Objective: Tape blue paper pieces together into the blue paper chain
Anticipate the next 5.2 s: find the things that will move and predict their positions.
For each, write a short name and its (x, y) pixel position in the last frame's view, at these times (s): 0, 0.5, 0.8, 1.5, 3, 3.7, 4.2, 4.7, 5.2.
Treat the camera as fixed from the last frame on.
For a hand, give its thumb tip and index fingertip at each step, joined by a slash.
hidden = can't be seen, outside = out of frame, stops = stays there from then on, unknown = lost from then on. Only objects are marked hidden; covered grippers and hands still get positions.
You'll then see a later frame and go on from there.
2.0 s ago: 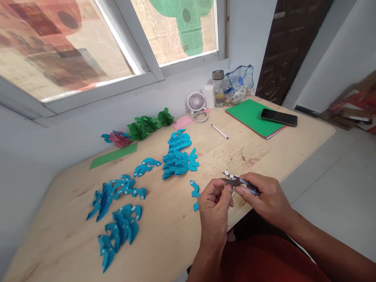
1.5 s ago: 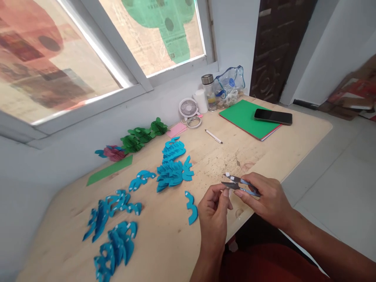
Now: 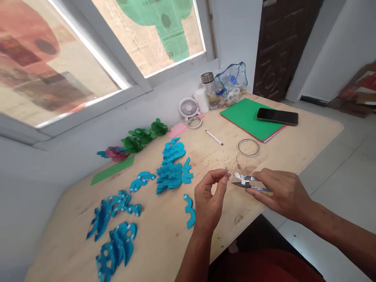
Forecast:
thread snips: (251, 183) (222, 207) (223, 207) (226, 204) (253, 164) (250, 174) stops
small white tape piece: hidden hidden hidden hidden (189, 235) (191, 237) (200, 231) (199, 233) (199, 236)
left hand: (226, 177)/(228, 173) (206, 202)/(210, 197) (207, 202)/(211, 200) (209, 205)/(214, 205) (189, 238)/(188, 239) (189, 240)/(189, 240) (196, 237)/(195, 229) (195, 240)/(198, 235) (195, 241)/(199, 238)
right hand: (250, 189)/(252, 182) (227, 210)/(233, 200) (226, 212)/(233, 201) (229, 208)/(236, 200) (248, 170)/(248, 167) (197, 234)/(196, 239) (203, 233)/(205, 236) (203, 234)/(205, 237) (202, 234)/(204, 240)

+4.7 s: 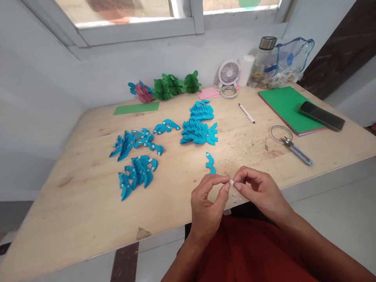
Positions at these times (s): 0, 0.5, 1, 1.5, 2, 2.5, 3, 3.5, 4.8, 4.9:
left hand: (228, 186)/(232, 183) (228, 186)/(233, 185) (230, 188)/(235, 186) (231, 189)/(236, 186) (229, 189)/(236, 188) (228, 190)/(234, 190) (228, 190)/(231, 194) (229, 189)/(231, 192) (229, 187)/(231, 186) (229, 187)/(232, 186)

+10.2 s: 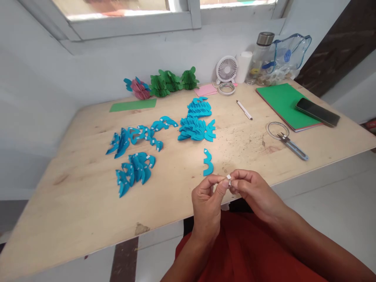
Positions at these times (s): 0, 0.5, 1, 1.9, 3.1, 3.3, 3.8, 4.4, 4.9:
small white tape piece: (229, 179) (228, 181) (231, 184) (232, 171) hidden hidden hidden hidden hidden
left hand: (228, 181)/(229, 185) (228, 179)/(228, 185) (230, 180)/(230, 190) (208, 179)/(212, 183) (210, 180)/(212, 177) stops
right hand: (230, 184)/(231, 187) (229, 185)/(232, 188) (232, 188)/(234, 191) (232, 171)/(233, 176) (213, 162)/(216, 164) (213, 162)/(216, 164) (213, 161)/(217, 164) (213, 162)/(214, 165) (213, 162)/(218, 168)

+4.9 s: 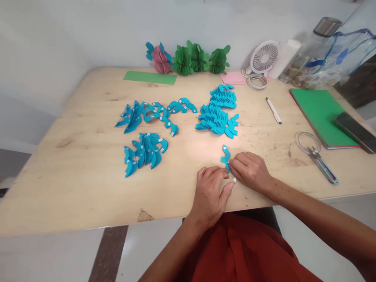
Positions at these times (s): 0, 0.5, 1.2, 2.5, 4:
left hand: (230, 183)/(232, 181) (230, 183)/(232, 182) (230, 183)/(232, 181) (229, 182)/(231, 180) (231, 180)/(231, 171)

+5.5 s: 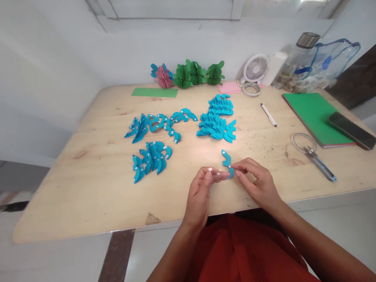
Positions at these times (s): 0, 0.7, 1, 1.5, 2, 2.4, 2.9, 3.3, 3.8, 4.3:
left hand: (211, 172)/(219, 175) (217, 176)/(231, 177) (221, 178)/(236, 178) (224, 190)/(230, 177) (231, 194)/(232, 196) stops
right hand: (237, 172)/(231, 170) (236, 178)/(233, 179) (236, 178)/(236, 181) (237, 183)/(241, 187) (231, 176)/(232, 180) stops

